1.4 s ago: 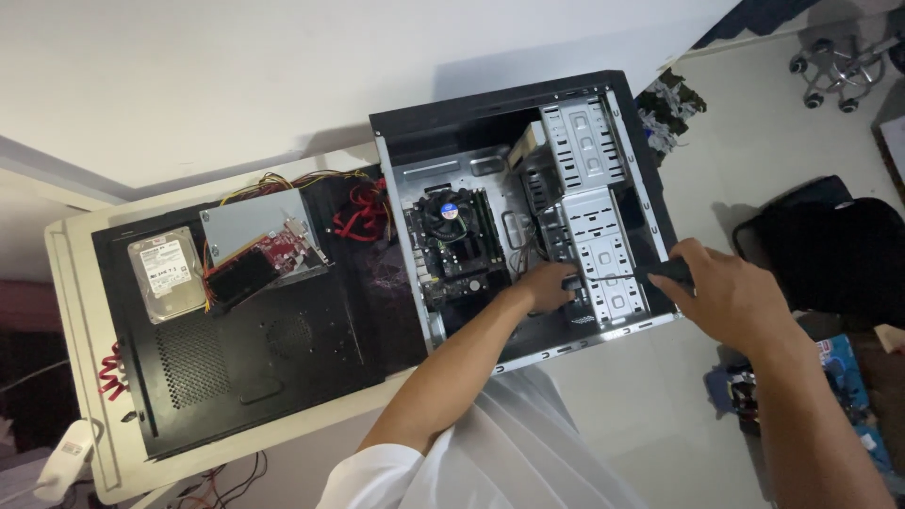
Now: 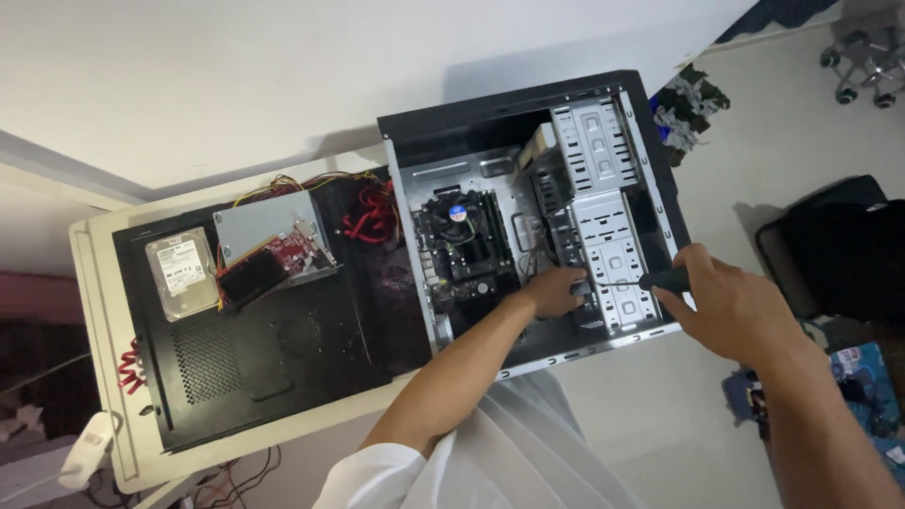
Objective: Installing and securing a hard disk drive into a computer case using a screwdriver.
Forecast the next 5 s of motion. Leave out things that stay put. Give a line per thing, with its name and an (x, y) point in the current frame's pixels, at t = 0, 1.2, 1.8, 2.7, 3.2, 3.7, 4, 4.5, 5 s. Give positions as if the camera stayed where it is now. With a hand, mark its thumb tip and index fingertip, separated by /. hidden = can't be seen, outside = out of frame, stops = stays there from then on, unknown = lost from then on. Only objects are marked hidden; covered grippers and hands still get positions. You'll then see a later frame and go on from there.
right hand: (658, 296)/(682, 270) (662, 284)/(681, 267) (662, 288)/(687, 269) (659, 292)/(684, 270) (654, 293)/(687, 274) (633, 266)/(613, 258) (685, 253)/(638, 254) (660, 281)/(654, 296) (664, 287)/(645, 289)

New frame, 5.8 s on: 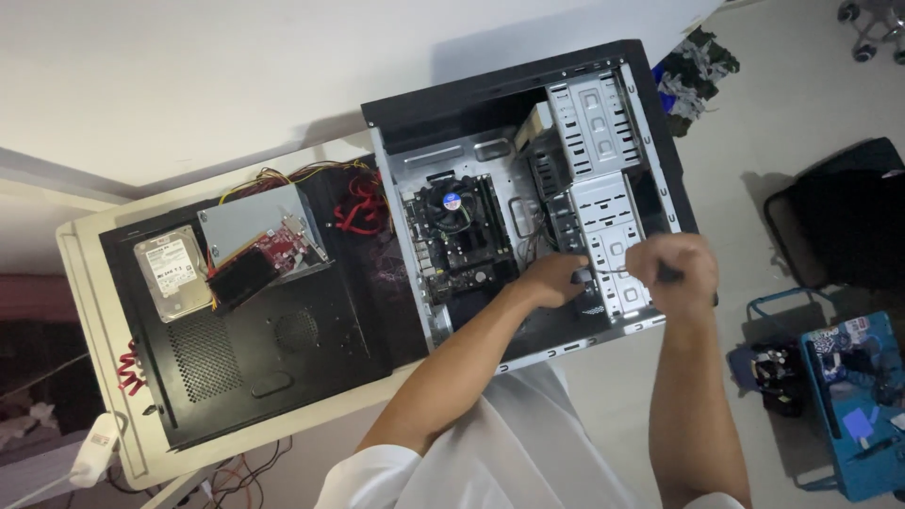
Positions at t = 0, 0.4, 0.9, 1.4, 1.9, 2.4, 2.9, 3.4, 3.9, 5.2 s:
screwdriver with dark green handle: (642, 273) (639, 283) (636, 283) (633, 282) (635, 279) (641, 276) (647, 267) (647, 271) (659, 271) (676, 290)
right hand: (668, 252)/(653, 281) (643, 272)/(641, 296) (641, 285)/(643, 305) (650, 263)/(641, 292) (646, 273)/(646, 296) (656, 252)/(634, 281) (681, 238)/(664, 246) (654, 304)/(651, 264) (664, 287)/(699, 267) (696, 298)/(716, 271)

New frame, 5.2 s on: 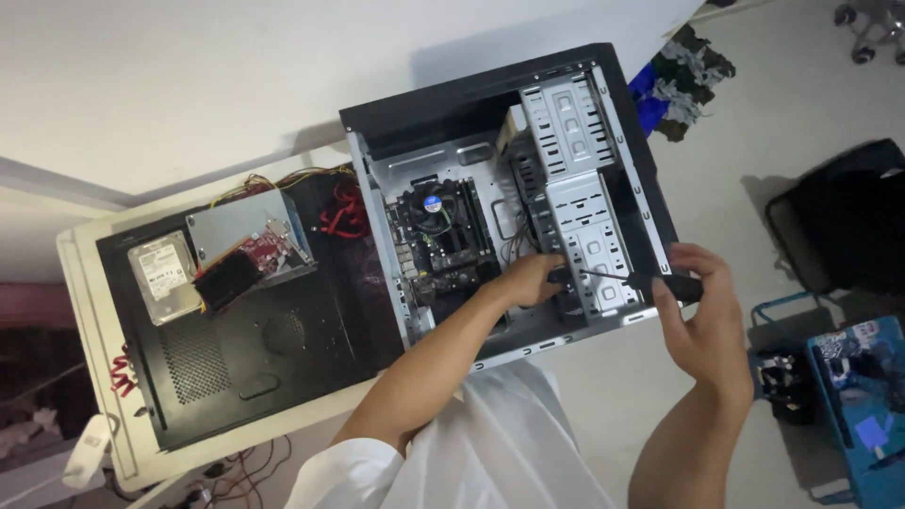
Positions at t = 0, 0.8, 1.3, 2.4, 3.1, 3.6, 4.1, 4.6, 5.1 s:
screwdriver with dark green handle: (639, 283) (639, 267) (626, 288) (632, 276) (623, 290) (610, 280) (601, 286) (615, 270) (610, 264)
left hand: (562, 287)/(573, 269) (569, 285)/(576, 266) (567, 286)/(571, 263) (603, 308)/(587, 294) (607, 291)/(596, 273) (564, 288)/(549, 257) (543, 282)/(553, 265) (555, 288)/(550, 275) (558, 282)/(550, 273)
right hand: (658, 290)/(678, 264) (642, 265)/(664, 253) (616, 296)/(626, 277) (607, 308)/(597, 313) (615, 306)/(612, 313) (622, 287)/(631, 300) (613, 302)/(631, 308) (614, 288)/(643, 290) (608, 290)/(626, 296)

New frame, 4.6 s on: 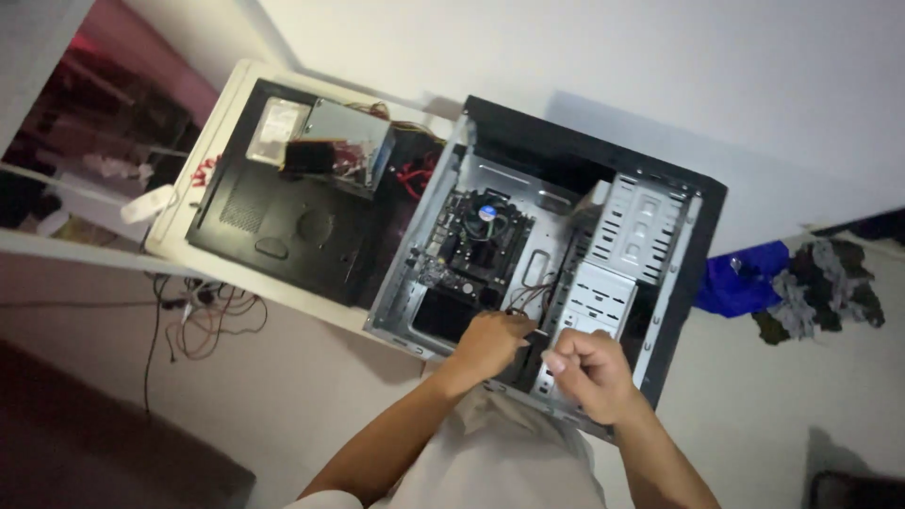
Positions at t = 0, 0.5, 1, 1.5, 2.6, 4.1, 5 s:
screwdriver with dark green handle: (560, 344) (562, 340) (571, 333) (583, 336) (582, 351) (640, 382) (635, 379)
left hand: (525, 346)/(528, 332) (531, 342)/(530, 331) (530, 341)/(536, 327) (526, 341)/(537, 328) (523, 340)/(528, 335) (309, 253)/(310, 249) (325, 264)/(327, 256)
right hand: (547, 355)/(570, 378) (542, 356)/(556, 375) (563, 346)/(569, 375) (593, 348)/(588, 323) (606, 375)/(602, 356) (647, 401)/(671, 395) (637, 392)/(656, 379)

